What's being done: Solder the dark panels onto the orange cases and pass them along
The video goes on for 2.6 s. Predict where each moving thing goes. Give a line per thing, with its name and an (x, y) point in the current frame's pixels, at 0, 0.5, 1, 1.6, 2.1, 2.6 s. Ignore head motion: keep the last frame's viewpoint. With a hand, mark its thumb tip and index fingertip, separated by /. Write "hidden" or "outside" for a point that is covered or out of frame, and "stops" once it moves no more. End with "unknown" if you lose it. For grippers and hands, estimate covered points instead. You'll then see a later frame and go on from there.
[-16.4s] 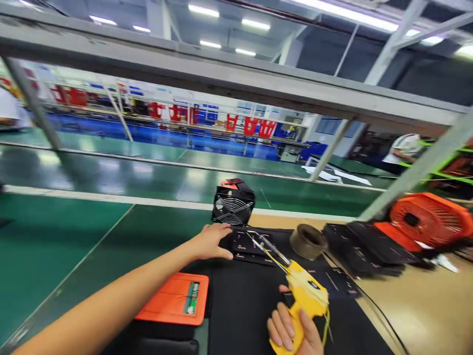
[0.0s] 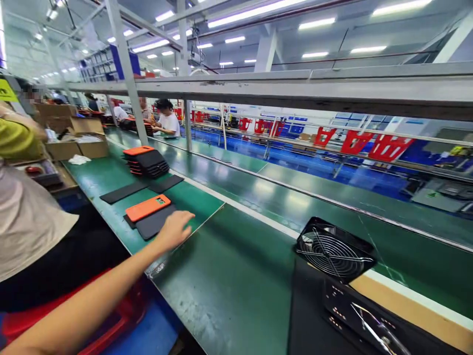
yellow soldering gun: (381, 333) outside outside outside outside outside
orange case with black flap: (149, 208) (199, 242) (257, 280) (260, 299) (252, 290) (245, 281)
dark panel: (358, 316) (358, 316) (358, 316) (358, 316) (358, 308) (302, 342)
right hand: (285, 309)/(286, 307) outside outside outside outside outside

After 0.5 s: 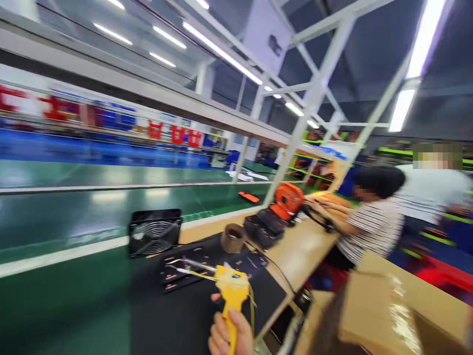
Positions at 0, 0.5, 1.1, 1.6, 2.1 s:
yellow soldering gun: (232, 288) (237, 296) (232, 293) (241, 293) (240, 296)
dark panel: (185, 267) (185, 267) (185, 267) (183, 264) (147, 352)
right hand: (232, 313)/(216, 303) (231, 317)/(222, 308) (230, 313)/(221, 303) (242, 313)/(226, 299) (236, 319)/(228, 310)

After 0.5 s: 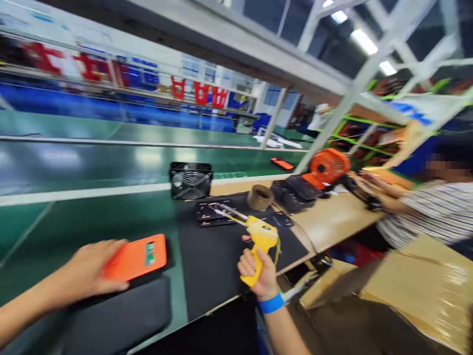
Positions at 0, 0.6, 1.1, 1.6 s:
orange case with black flap: (135, 259) (135, 275) (124, 276) (114, 277)
dark panel: (215, 211) (215, 211) (212, 210) (189, 260)
left hand: (136, 261)/(135, 239) (166, 264)/(162, 272) (202, 211)/(203, 204) (170, 279)/(178, 256)
right hand: (255, 250)/(247, 243) (254, 248)/(246, 240) (265, 250)/(251, 238) (260, 252)/(252, 245)

